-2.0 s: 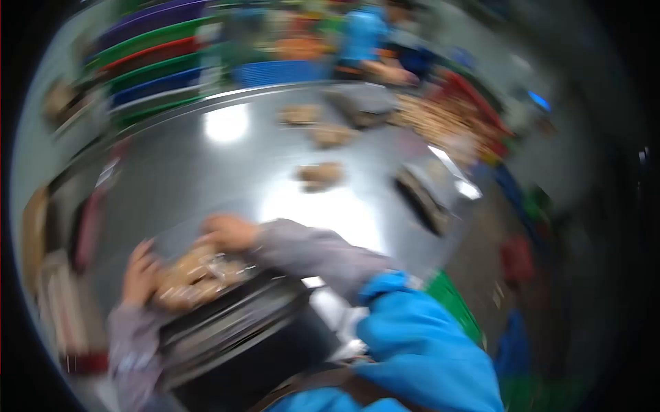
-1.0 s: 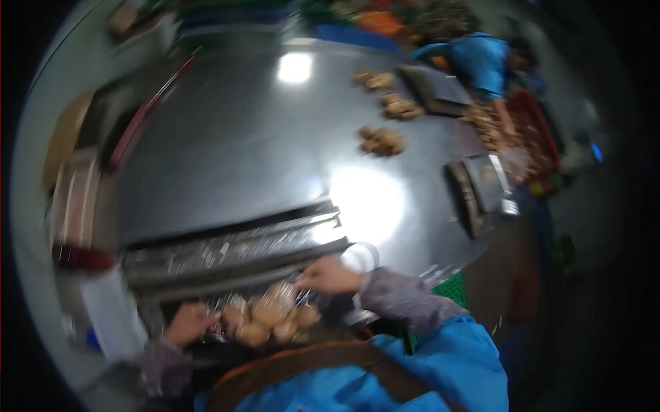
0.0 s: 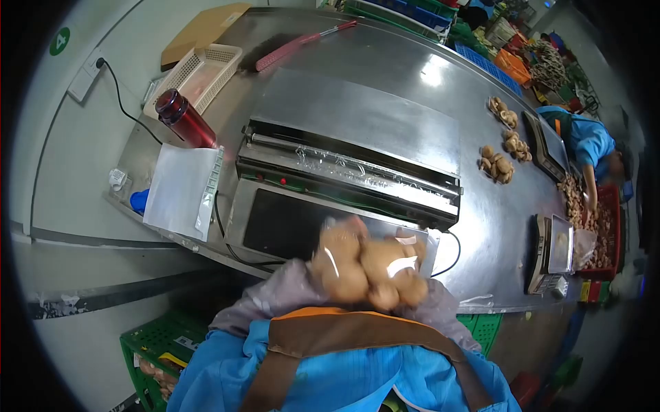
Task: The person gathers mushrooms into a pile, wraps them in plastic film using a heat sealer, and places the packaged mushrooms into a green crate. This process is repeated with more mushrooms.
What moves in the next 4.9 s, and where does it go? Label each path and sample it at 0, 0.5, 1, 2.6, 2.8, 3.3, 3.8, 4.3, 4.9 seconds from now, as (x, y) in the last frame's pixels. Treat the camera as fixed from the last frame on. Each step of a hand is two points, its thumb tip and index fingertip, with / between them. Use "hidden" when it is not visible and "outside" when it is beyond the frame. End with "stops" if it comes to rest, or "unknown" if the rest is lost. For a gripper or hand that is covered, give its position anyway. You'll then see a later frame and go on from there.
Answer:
clear tray of brown mushrooms: (368, 267) (372, 350) (333, 351) hidden hidden hidden hidden hidden hidden
clear tray of brown mushrooms: (495, 165) (495, 165) (495, 165) (495, 165) (496, 165) (472, 189) (470, 249) (460, 169) (375, 134)
left hand: (354, 237)/(356, 240) (387, 354)/(416, 330) (274, 361)/(313, 338) (126, 347)/(119, 342) (161, 319)/(137, 309) (504, 212)/(495, 189) (489, 258)/(474, 223) (498, 175)/(462, 138) (382, 111)/(344, 93)
right hand: (368, 277)/(364, 268) (381, 274)/(376, 256) (353, 371)/(311, 309) (492, 207)/(498, 193) (514, 179)/(515, 170) (495, 184)/(493, 178) (506, 242)/(505, 236) (514, 176)/(505, 173) (417, 116)/(416, 121)

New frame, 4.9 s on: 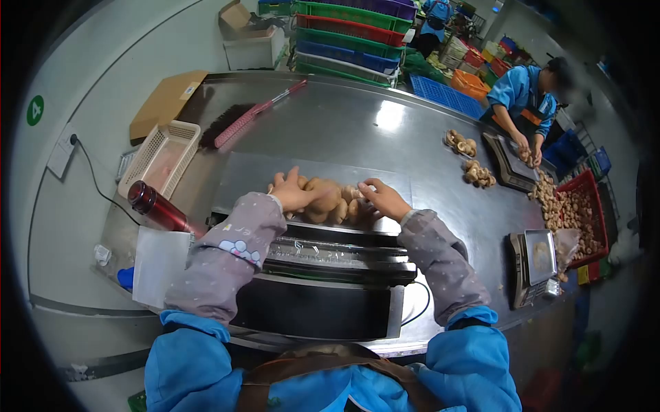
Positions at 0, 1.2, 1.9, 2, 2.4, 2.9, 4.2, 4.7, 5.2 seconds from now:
clear tray of brown mushrooms: (330, 202) (330, 201) (318, 305) (319, 308) (318, 315) (308, 360) outside hidden hidden
left hand: (325, 192)/(292, 173) (295, 172)/(294, 175) (287, 283)/(278, 308) (284, 288)/(277, 304) (259, 287)/(262, 302) (312, 340)/(312, 320) outside outside (290, 397)/(277, 384)
right hand: (361, 188)/(363, 189) (353, 187)/(359, 194) (356, 293)/(363, 297) (363, 293)/(368, 298) (383, 293)/(380, 304) (307, 338)/(305, 339) outside outside (422, 285)/(422, 266)

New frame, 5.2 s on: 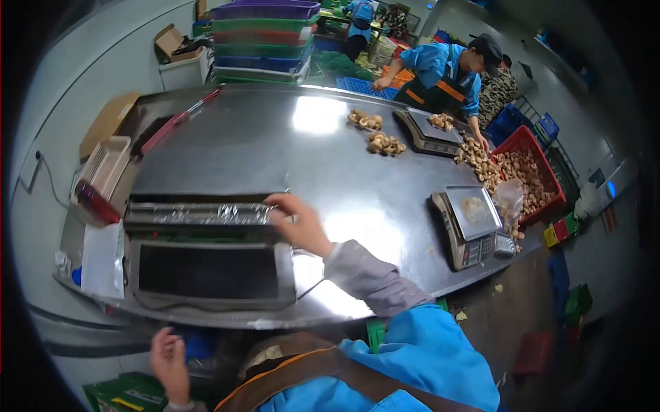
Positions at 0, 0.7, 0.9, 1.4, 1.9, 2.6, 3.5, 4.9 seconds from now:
clear tray of brown mushrooms: (386, 144) (378, 146) (371, 162) (362, 242) (334, 195) (206, 171) (195, 163) (195, 258)
left hand: (179, 347)/(166, 331) (305, 255)/(302, 249) (330, 229)/(327, 223) (360, 262)/(342, 225) (323, 212)/(304, 177) (183, 180)/(178, 161) (152, 121)/(159, 123) (164, 252)/(165, 266)
right hand: (270, 217)/(271, 202) (380, 135)/(384, 135) (373, 152)/(376, 150) (375, 224)/(379, 213) (355, 177)/(350, 175) (232, 161)/(245, 158) (246, 105)/(245, 106) (262, 247)/(259, 260)

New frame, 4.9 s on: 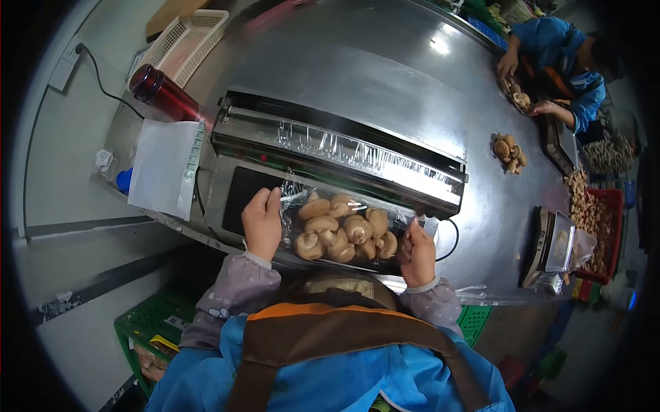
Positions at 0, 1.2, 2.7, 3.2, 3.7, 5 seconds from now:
clear tray of brown mushrooms: (344, 230) (272, 402) hidden hidden hidden hidden
clear tray of brown mushrooms: (507, 152) (507, 152) (507, 152) (510, 153) (479, 216) (382, 103)
left hand: (277, 189)/(274, 208) (257, 338)/(283, 346) unknown
right hand: (416, 219)/(410, 236) (299, 380)/(251, 338) unknown

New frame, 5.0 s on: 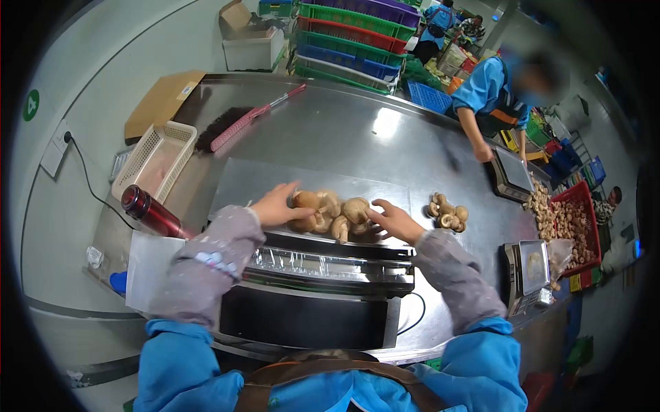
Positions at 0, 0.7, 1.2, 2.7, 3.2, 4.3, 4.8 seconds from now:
clear tray of brown mushrooms: (332, 215) (325, 208) (331, 220) (318, 333) (337, 406) outside outside
left hand: (301, 216)/(299, 194) (207, 212)/(227, 216) (299, 183)/(293, 194) (297, 336)/(296, 335) (343, 389)/(368, 379) (348, 396)/(367, 393) (318, 403)/(331, 363)
right hand: (370, 215)/(374, 211) (449, 228)/(446, 235) (361, 194)/(357, 201) (332, 324)/(327, 326) (346, 358)/(349, 351) (355, 384)/(356, 382) (338, 403)/(321, 399)

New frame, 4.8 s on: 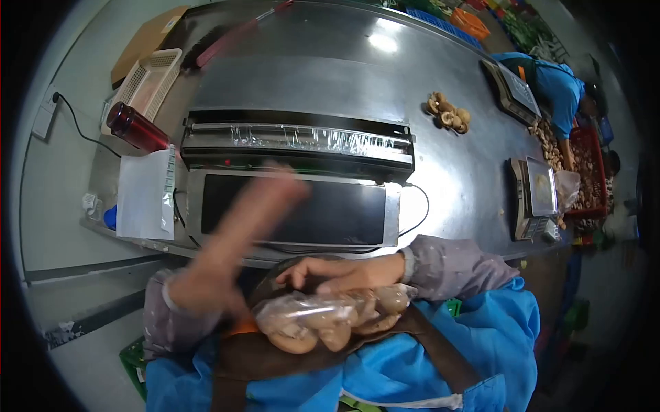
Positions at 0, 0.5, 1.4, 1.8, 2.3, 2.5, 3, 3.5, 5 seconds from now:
clear tray of brown mushrooms: (332, 317) (306, 300) outside outside outside hidden hidden hidden hidden
clear tray of brown mushrooms: (448, 112) (448, 112) (448, 112) (448, 112) (448, 112) (448, 112) (448, 112) (447, 111) (457, 124)
left hand: (287, 284)/(305, 222) (269, 313)/(298, 280) outside outside outside outside outside (291, 239)/(275, 223) (464, 126)/(448, 90)
right hand: (321, 297)/(302, 294) (367, 320)/(321, 267) outside outside outside outside (299, 336)/(292, 328) (452, 132)/(457, 113) (466, 117)/(481, 112)

